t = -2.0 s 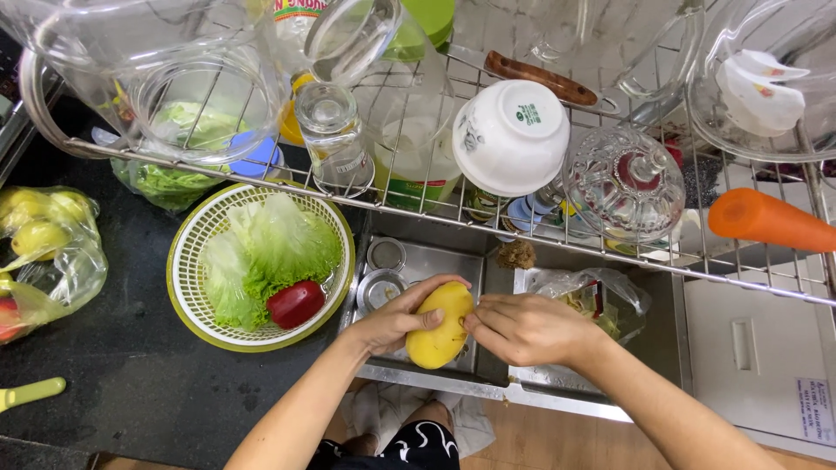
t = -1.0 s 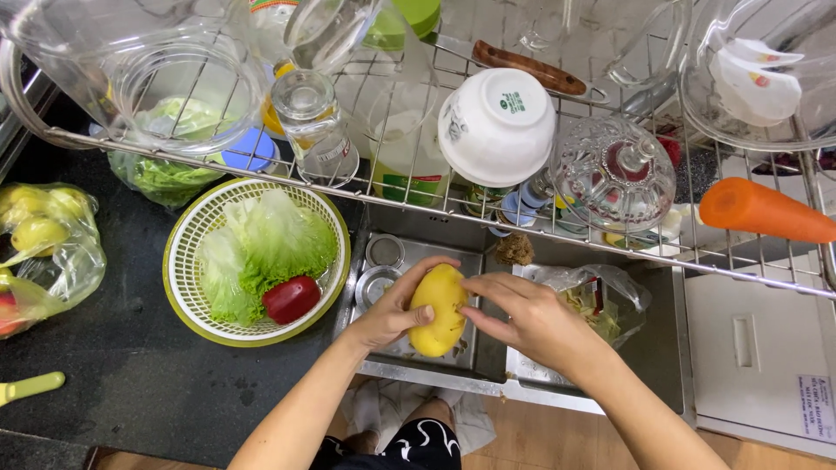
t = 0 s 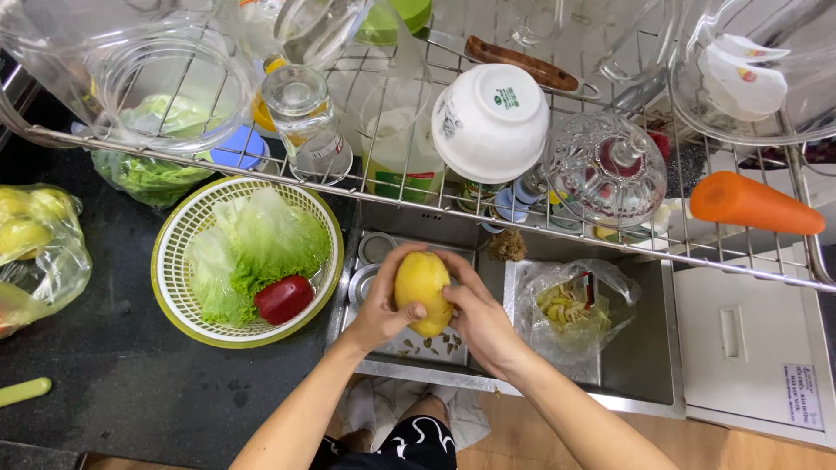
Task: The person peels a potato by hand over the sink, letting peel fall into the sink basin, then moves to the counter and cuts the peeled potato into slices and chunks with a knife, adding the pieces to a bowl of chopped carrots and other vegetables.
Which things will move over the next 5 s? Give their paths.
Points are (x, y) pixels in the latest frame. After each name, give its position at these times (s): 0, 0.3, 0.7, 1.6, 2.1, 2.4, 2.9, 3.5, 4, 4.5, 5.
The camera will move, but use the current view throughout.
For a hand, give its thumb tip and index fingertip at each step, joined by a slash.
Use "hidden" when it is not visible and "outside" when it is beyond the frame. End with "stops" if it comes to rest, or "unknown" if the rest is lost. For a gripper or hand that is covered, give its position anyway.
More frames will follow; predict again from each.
peeled yellow potato: (423, 292) (424, 297) (427, 295) (414, 273) (408, 275) (409, 277) (405, 269) (405, 271) (407, 280) (412, 284) (414, 281)
left hand: (425, 313)/(422, 249) (431, 319)/(428, 255) (437, 317)/(438, 257) (401, 280)/(413, 227) (402, 295)/(403, 231) (405, 299)/(406, 235) (404, 285)/(395, 227) (408, 289)/(389, 231) (406, 302)/(396, 239) (418, 312)/(412, 247) (422, 303)/(412, 243)
right hand: (448, 290)/(434, 256) (451, 293)/(432, 257) (455, 289)/(435, 256) (454, 283)/(430, 242) (436, 301)/(445, 274) (437, 296)/(442, 283) (442, 307)/(442, 297) (435, 293)/(437, 282) (454, 283)/(460, 261) (445, 289)/(442, 275) (443, 288)/(444, 267)

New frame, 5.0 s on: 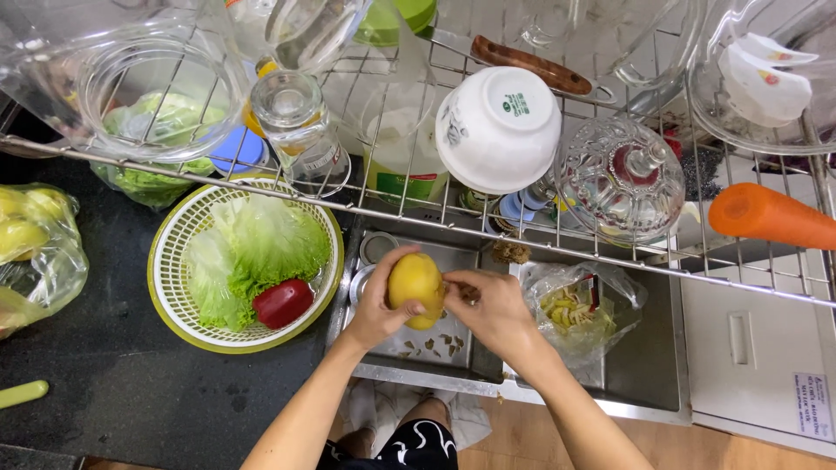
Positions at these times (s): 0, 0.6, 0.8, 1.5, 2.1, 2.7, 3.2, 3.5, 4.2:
peeled yellow potato: (417, 289) (430, 278) (447, 268) (471, 261) (453, 262) (446, 255) (435, 249) (430, 247) (429, 245)
left hand: (424, 312)/(415, 249) (430, 272)/(428, 239) (445, 252)/(451, 228) (468, 242)/(462, 223) (451, 244)/(443, 226) (444, 234)/(431, 224) (427, 231)/(410, 224) (416, 230)/(407, 219) (410, 225)/(404, 222)
right hand: (446, 295)/(448, 273) (538, 219)/(529, 223) (543, 207)/(540, 212) (514, 234)/(511, 225) (477, 253)/(473, 254) (463, 251)/(467, 247) (460, 237)/(447, 243) (461, 240)/(442, 231) (463, 242)/(447, 229)

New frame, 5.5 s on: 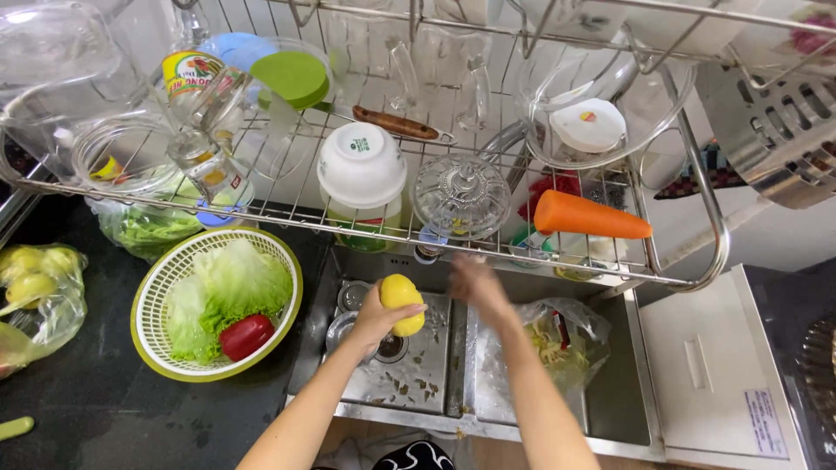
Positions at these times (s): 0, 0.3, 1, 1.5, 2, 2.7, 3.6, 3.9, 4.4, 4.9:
peeled yellow potato: (402, 304) (404, 307) (392, 338) (388, 335) (415, 326) (173, 468) outside outside outside outside
left hand: (421, 309)/(401, 282) (409, 340)/(391, 284) (334, 342)/(345, 337) (342, 346)/(339, 334) (370, 359)/(367, 350) outside outside outside outside outside
right hand: (459, 260)/(458, 254) (392, 312)/(400, 294) (372, 340)/(382, 337) (372, 334)/(379, 336) (405, 342)/(415, 315) outside/(171, 431) outside outside outside outside

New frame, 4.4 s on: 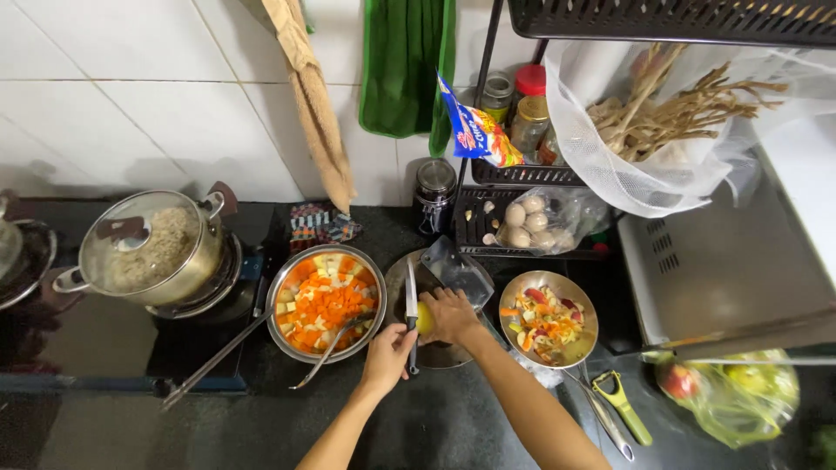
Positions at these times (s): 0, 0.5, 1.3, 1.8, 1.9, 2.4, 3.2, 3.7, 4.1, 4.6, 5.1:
peeled yellow potato: (428, 316) (438, 307) (455, 310) (441, 325) (444, 328) (435, 312) (429, 305) (428, 300) stops
small black-handled knife: (411, 312) (424, 309) (485, 314) (481, 303) (471, 298) (460, 292) (457, 311) (453, 313) (451, 314) (451, 317) (444, 318)
left hand: (415, 334)/(412, 333) (442, 340)/(443, 337) (450, 338)/(457, 291) (456, 328)/(447, 328) (459, 327)/(445, 329) (447, 345)/(428, 293) (435, 334)/(424, 285) (438, 326)/(425, 287) (436, 326)/(424, 288) stops
right hand: (421, 346)/(422, 295) (445, 327)/(441, 335) (495, 329)/(490, 341) (476, 328)/(472, 336) (465, 326)/(462, 332) (456, 315)/(456, 317) (458, 346)/(463, 350) (461, 348)/(473, 341) (461, 353)/(469, 340) (461, 352)/(470, 338) (449, 345)/(455, 343)

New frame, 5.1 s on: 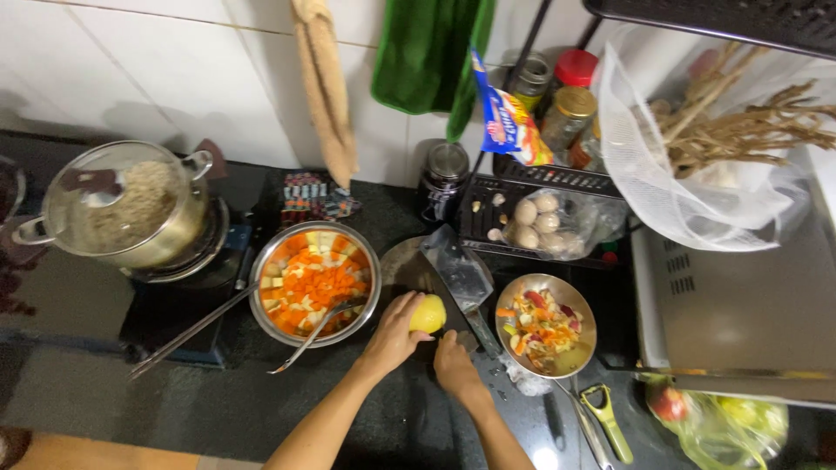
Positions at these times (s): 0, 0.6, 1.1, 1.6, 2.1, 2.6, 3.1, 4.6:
small black-handled knife: (441, 325) (451, 341) (457, 330) (468, 348) (462, 340) (484, 308) (496, 297) (484, 286)
left hand: (429, 336)/(419, 294) (433, 331)/(420, 290) (428, 334)/(419, 318) (463, 319)/(482, 304) (466, 301)/(462, 300) (429, 290)/(428, 295) (452, 340)/(454, 311) (458, 353)/(473, 349)
right hand: (441, 344)/(447, 342) (450, 364)/(459, 361) (463, 353)/(456, 356) (462, 357)/(475, 352) (463, 352)/(472, 347) (461, 336)/(459, 338) (488, 323)/(455, 320) (475, 347)/(449, 318)

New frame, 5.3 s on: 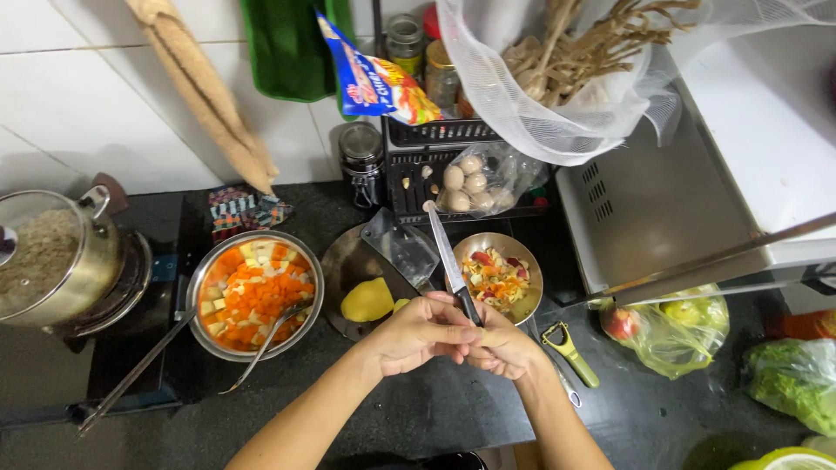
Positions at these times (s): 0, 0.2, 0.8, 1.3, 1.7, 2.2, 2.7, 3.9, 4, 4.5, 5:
peeled yellow potato: (367, 300) (367, 300) (367, 300) (367, 300) (367, 300) (374, 306) (374, 311) (349, 317) (351, 315) (350, 316) (369, 319)
small black-handled knife: (452, 268) (483, 264) (547, 278) (547, 278) (538, 291) (412, 302) (416, 296) (376, 336) (379, 335) (383, 333) (409, 345)
left hand: (468, 332)/(470, 332) (489, 321)/(494, 319) (496, 279)/(498, 277) (498, 279)/(500, 264) (499, 301)/(495, 295) (383, 337)/(387, 280) (375, 338)/(387, 289) (362, 342)/(352, 294) (363, 339)/(354, 292) (363, 346)/(348, 287) (377, 348)/(370, 289)
right hand: (464, 334)/(439, 299) (488, 315)/(461, 290) (537, 308)/(536, 301) (538, 308)/(532, 304) (538, 316)/(523, 315) (395, 335)/(421, 318) (399, 323)/(426, 312) (377, 370)/(388, 362) (378, 368)/(388, 364) (383, 369)/(394, 362) (412, 381)/(418, 382)

